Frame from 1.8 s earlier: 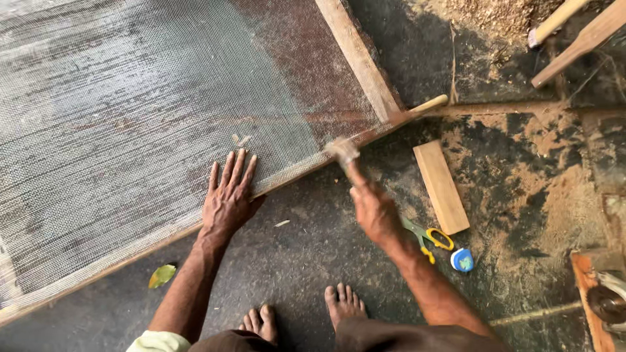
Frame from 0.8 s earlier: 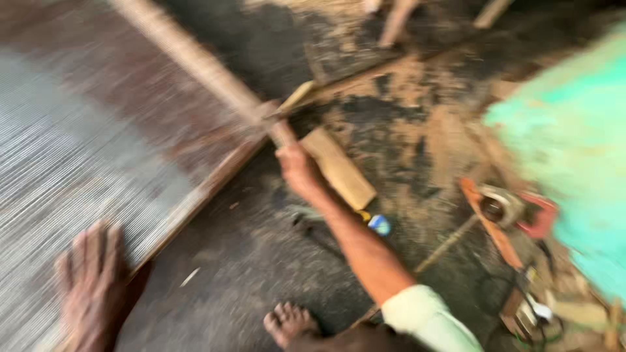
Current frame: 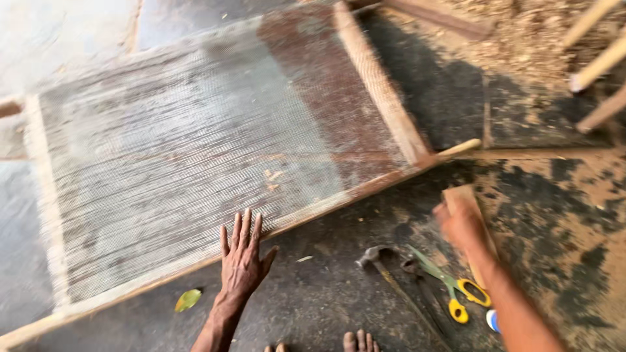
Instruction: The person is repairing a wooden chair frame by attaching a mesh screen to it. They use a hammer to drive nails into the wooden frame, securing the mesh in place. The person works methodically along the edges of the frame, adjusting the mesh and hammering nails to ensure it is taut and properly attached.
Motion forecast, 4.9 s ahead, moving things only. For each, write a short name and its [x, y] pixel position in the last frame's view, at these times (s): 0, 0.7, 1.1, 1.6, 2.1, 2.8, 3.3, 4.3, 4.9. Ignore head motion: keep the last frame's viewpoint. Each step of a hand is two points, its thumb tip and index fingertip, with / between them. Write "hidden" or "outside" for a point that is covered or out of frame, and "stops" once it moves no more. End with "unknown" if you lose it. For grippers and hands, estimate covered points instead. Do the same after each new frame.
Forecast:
wooden frame with mesh screen: [215, 156] [206, 124] [94, 151] [86, 150] [155, 140] [158, 157] [181, 167] [155, 181] [161, 187]
left hand: [277, 248]/[259, 214] [216, 232]/[219, 201] [166, 276]/[116, 269] [231, 295]/[184, 292] [254, 299]/[207, 289] outside outside outside outside
right hand: [439, 218]/[449, 200] [443, 187]/[439, 177] [296, 304]/[296, 288] [292, 241]/[294, 240] [342, 142]/[356, 115] [383, 202]/[397, 195] [301, 298]/[281, 271] outside/[151, 346] outside

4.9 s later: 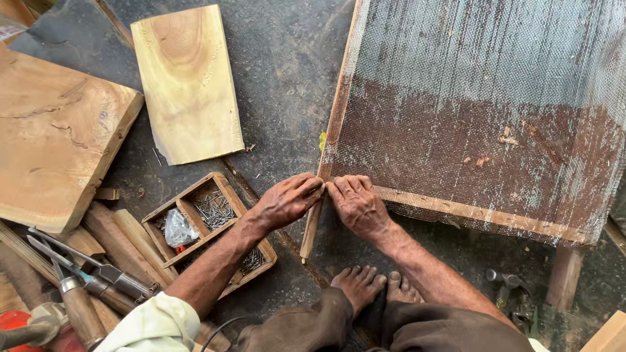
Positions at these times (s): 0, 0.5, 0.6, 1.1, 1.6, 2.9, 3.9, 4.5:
wooden frame with mesh screen: [484, 83] [474, 93] [471, 95] [454, 120] [476, 110] [475, 114] stops
left hand: [309, 197]/[323, 187] [317, 195]/[320, 188] [320, 194]/[318, 188] [325, 188]/[319, 183] [324, 175]/[321, 175] [325, 172]/[318, 169] [335, 195]/[338, 172] [340, 189]/[339, 183]
right hand: [336, 197]/[329, 181] [334, 196]/[329, 185] [333, 195]/[331, 186] [332, 193]/[331, 187] [333, 188]/[333, 181] [348, 206]/[348, 193] [350, 203]/[351, 191] [354, 192]/[356, 190]

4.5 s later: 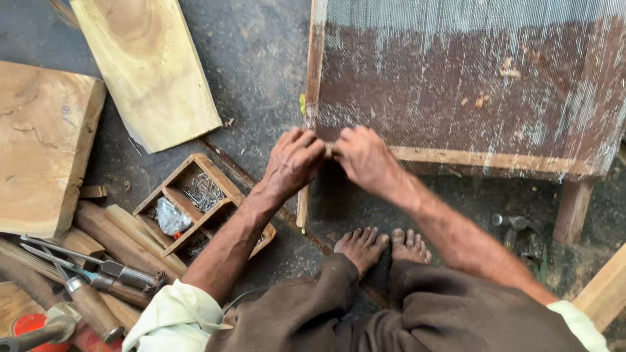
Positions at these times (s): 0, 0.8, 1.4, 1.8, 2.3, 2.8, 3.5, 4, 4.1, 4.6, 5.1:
wooden frame with mesh screen: [469, 49] [473, 48] [475, 56] [473, 48] [473, 53] [463, 46] [452, 36] [466, 36] [459, 33] [446, 33] [451, 30]
left hand: [323, 157]/[320, 151] [335, 173]/[337, 157] [347, 158]/[337, 153] [359, 172]/[358, 161] [368, 158]/[359, 149] [381, 164]/[372, 156] [387, 182]/[383, 167] [399, 164]/[392, 157] [398, 166]/[393, 158] [421, 180]/[412, 171] [430, 167]/[417, 157]
right hand: [338, 158]/[341, 155] [353, 176]/[348, 157] [353, 173]/[351, 158] [373, 178]/[370, 167] [377, 170]/[377, 156] [389, 168]/[390, 160] [412, 198]/[414, 180] [416, 174]/[416, 167] [414, 177]/[414, 169] [438, 189]/[436, 178] [443, 178]/[445, 170]

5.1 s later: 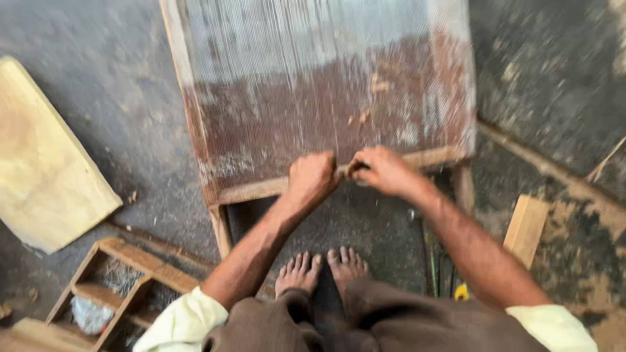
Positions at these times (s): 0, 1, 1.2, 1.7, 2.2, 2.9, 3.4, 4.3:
wooden frame with mesh screen: [321, 59] [313, 60] [312, 59] [315, 64] [309, 63] [309, 64] [308, 63] [304, 45]
left hand: [343, 171]/[330, 166] [342, 179]/[337, 169] [345, 168]/[330, 164] [347, 176]/[340, 160] [359, 183]/[358, 173] [371, 178]/[365, 165] [373, 178]/[374, 166] [398, 166]/[390, 161]
right hand: [355, 177]/[355, 170] [356, 178]/[354, 169] [354, 171]/[354, 169] [360, 190]/[366, 166] [377, 182]/[375, 172] [394, 190]/[400, 168] [400, 183]/[404, 172] [415, 170]/[411, 162]

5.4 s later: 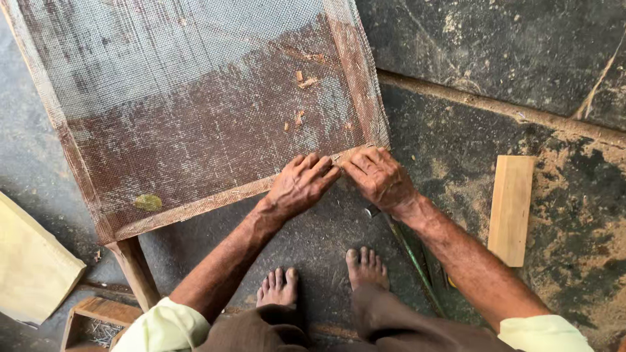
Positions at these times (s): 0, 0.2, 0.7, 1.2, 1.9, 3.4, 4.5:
wooden frame with mesh screen: [191, 78] [191, 71] [195, 71] [191, 78] [192, 77] [198, 63] [183, 70]
left hand: [327, 179]/[335, 165] [336, 166]/[328, 161] [336, 164]/[328, 152] [347, 169]/[343, 159] [352, 152]/[342, 147] [368, 129]/[349, 129] [346, 152]/[335, 150]
right hand: [353, 173]/[345, 159] [352, 163]/[348, 156] [359, 170]/[359, 144] [362, 162]/[359, 150] [374, 161]/[375, 134] [373, 128]/[388, 101] [366, 147]/[373, 129]

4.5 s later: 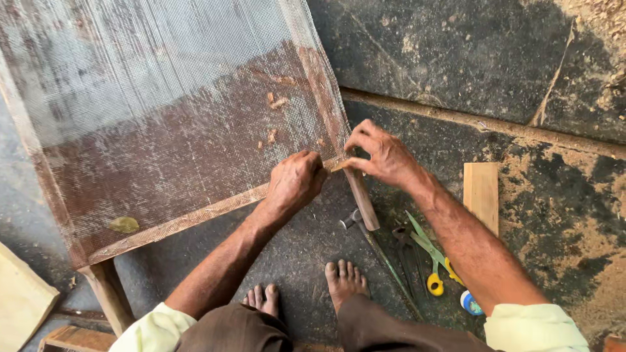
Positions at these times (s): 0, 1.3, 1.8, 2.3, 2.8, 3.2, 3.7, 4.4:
claw hammer: [379, 254] [388, 266] [372, 211] [377, 227] [400, 236] [418, 259] [416, 259] [378, 218]
left hand: [325, 170]/[314, 169] [316, 166]/[303, 171] [314, 162]/[303, 168] [304, 177]/[293, 176] [322, 190]/[312, 163] [334, 173]/[334, 158] [331, 155]/[331, 153] [285, 191]/[276, 190]
right hand: [344, 165]/[350, 148] [380, 261]/[367, 252] [369, 215]/[369, 186] [367, 219]/[365, 191] [393, 239]/[367, 228] [402, 255]/[383, 234] [398, 251]/[384, 227] [368, 212]/[359, 185]

